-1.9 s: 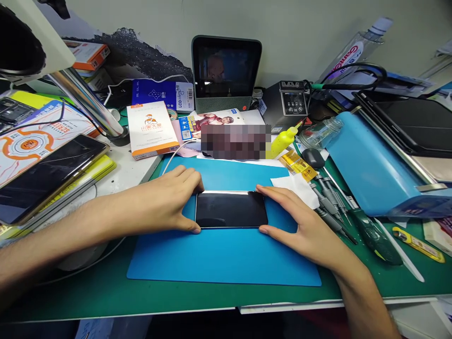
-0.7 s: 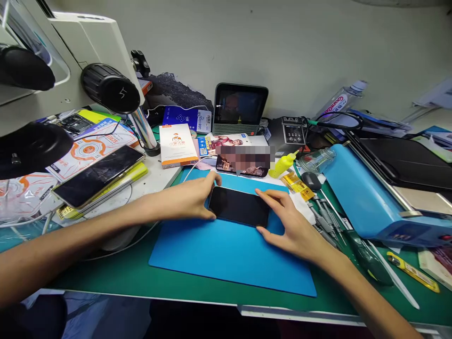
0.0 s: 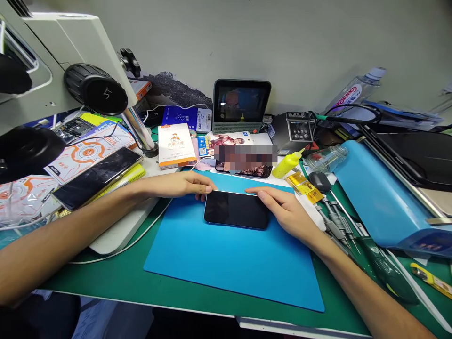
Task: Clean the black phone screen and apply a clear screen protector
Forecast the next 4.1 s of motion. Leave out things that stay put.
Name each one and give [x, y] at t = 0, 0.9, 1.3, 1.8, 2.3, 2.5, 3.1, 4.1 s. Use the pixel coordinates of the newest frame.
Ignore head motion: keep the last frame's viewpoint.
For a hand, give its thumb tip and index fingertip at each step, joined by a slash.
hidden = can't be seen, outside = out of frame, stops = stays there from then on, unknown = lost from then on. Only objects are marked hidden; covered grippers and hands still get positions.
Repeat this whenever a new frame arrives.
right hand: [257, 191]/[244, 192] [264, 191]/[252, 187] [264, 192]/[251, 188] [265, 197]/[250, 195] [263, 197]/[250, 195] [262, 197]/[249, 189] [262, 205]/[248, 187] [244, 222]/[228, 207]

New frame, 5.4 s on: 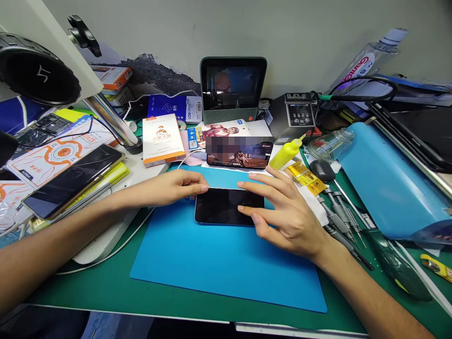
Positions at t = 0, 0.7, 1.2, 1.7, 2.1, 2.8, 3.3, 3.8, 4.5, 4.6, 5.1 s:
black smartphone: [230, 206] [230, 207] [229, 208] [229, 207] [229, 207] [227, 208] [230, 209] [230, 209] [227, 195] [229, 195] [232, 199]
white cleaning cloth: [313, 205] [313, 205] [313, 205] [313, 205] [313, 205] [313, 205] [313, 205] [313, 205] [302, 211] [302, 211] [254, 184]
left hand: [211, 188]/[203, 197] [212, 190]/[202, 197] [211, 189]/[203, 196] [210, 189]/[203, 197] [210, 188]/[202, 197] [209, 188]/[204, 197] [211, 190]/[204, 197] [214, 194]/[211, 195] [212, 180]/[208, 189] [214, 185]/[211, 190] [214, 198]/[211, 196]
right hand: [254, 213]/[237, 213] [257, 196]/[247, 189] [247, 211]/[237, 195] [249, 209]/[240, 195] [253, 204]/[243, 181] [235, 241]/[223, 225] [234, 237]/[226, 227] [238, 198]/[237, 199] [284, 198]/[281, 188] [283, 199]/[283, 192] [274, 193]/[273, 192]

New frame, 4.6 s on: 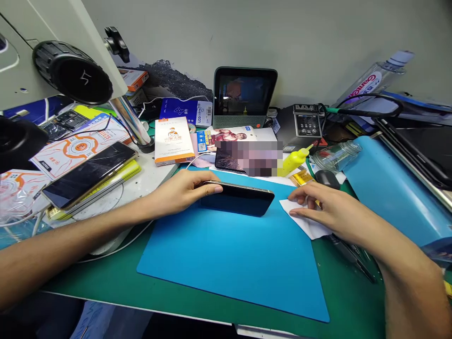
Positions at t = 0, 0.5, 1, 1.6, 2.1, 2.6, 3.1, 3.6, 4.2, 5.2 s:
black smartphone: [237, 199] [240, 202] [240, 204] [238, 204] [238, 206] [242, 203] [230, 205] [232, 205] [218, 204] [242, 207]
white cleaning cloth: [307, 218] [264, 189] [263, 197] [258, 200] [242, 203] [223, 210] [230, 216] [233, 213] [217, 217] [263, 212]
left hand: [223, 188]/[219, 192] [222, 201]/[218, 198] [221, 206]/[217, 203] [221, 205]/[217, 203] [222, 210]/[223, 206] [219, 214]/[212, 210] [218, 209]/[220, 206] [221, 213]/[210, 208] [218, 214]/[210, 208] [222, 212]/[211, 206]
right hand: [288, 206]/[288, 199] [281, 199]/[281, 198] [275, 198]/[275, 201] [269, 206]/[266, 206] [249, 202]/[248, 208] [222, 200]/[228, 207] [232, 206]/[239, 213] [235, 202]/[239, 212] [219, 204]/[226, 210] [261, 205]/[268, 214]

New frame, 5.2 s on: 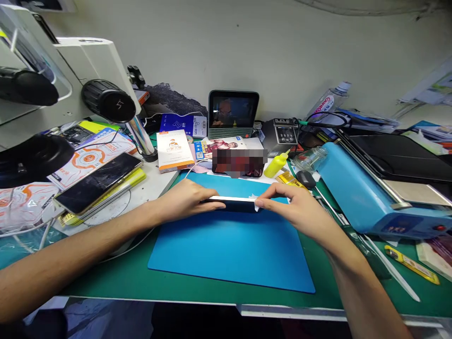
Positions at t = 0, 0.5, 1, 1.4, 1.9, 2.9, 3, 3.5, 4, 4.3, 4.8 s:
black smartphone: [239, 202] [240, 203] [236, 202] [228, 200] [233, 202] [238, 212] [236, 210] [239, 211] [238, 213] [230, 206] [235, 210]
white cleaning cloth: [256, 202] [256, 204] [264, 193] [230, 186] [255, 206] [238, 198] [243, 198] [260, 198] [245, 193] [244, 211] [244, 209]
left hand: [223, 207]/[212, 205] [222, 205]/[231, 198] [222, 203]/[224, 195] [222, 200]/[228, 195] [227, 199]/[231, 204] [230, 210]/[235, 211] [229, 207]/[236, 209] [229, 209]/[238, 202] [229, 206]/[222, 202] [223, 196]/[215, 192] [225, 202]/[222, 190]
right hand: [254, 198]/[260, 206] [254, 198]/[258, 206] [266, 188]/[264, 190] [236, 183]/[232, 185] [258, 204]/[256, 204] [247, 202]/[246, 206] [253, 206]/[250, 208] [266, 203]/[266, 201] [258, 204]/[254, 201] [244, 208]/[244, 210] [248, 207]/[248, 208]

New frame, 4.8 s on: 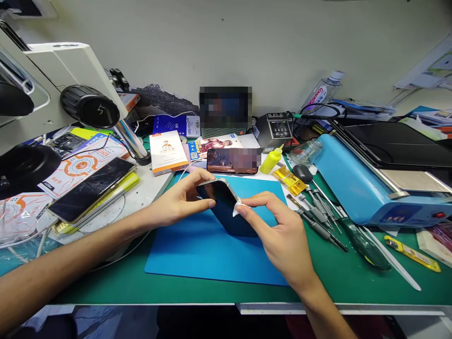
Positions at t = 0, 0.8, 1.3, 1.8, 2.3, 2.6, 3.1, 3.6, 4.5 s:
black smartphone: [227, 209] [225, 211] [230, 217] [227, 218] [230, 216] [230, 219] [233, 213] [228, 206] [228, 205]
white cleaning cloth: [237, 207] [241, 219] [260, 224] [248, 206] [212, 198] [255, 209] [256, 196] [253, 195] [262, 195]
left hand: [218, 202]/[215, 189] [214, 206]/[209, 196] [214, 221]/[206, 206] [215, 230]/[204, 219] [215, 225]/[210, 218] [218, 228]/[204, 218] [220, 226]/[226, 210] [220, 210]/[223, 203] [220, 211]/[214, 207]
right hand: [241, 205]/[241, 207] [243, 215]/[243, 221] [265, 225]/[261, 220] [262, 231]/[249, 210] [216, 224]/[208, 202] [268, 231]/[262, 211] [262, 219]/[262, 191] [259, 217]/[260, 193] [255, 223]/[256, 201]

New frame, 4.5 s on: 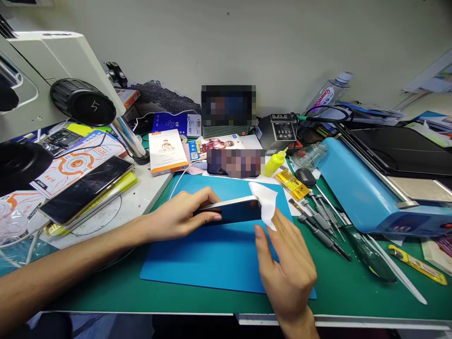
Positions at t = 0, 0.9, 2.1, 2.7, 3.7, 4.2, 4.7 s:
black smartphone: [229, 211] [216, 215] [211, 210] [213, 217] [222, 228] [224, 223] [224, 224]
white cleaning cloth: [265, 202] [258, 201] [237, 205] [256, 202] [249, 231] [250, 221] [253, 224]
left hand: [220, 217]/[214, 212] [220, 204]/[223, 194] [213, 184]/[228, 202] [219, 190]/[223, 201] [219, 246]/[244, 207] [223, 249]/[227, 202] [199, 237]/[221, 207]
right hand: [257, 230]/[259, 208] [247, 242]/[257, 207] [228, 242]/[226, 218] [258, 229]/[257, 206] [257, 255]/[254, 225] [245, 262]/[246, 227] [244, 267]/[249, 227]

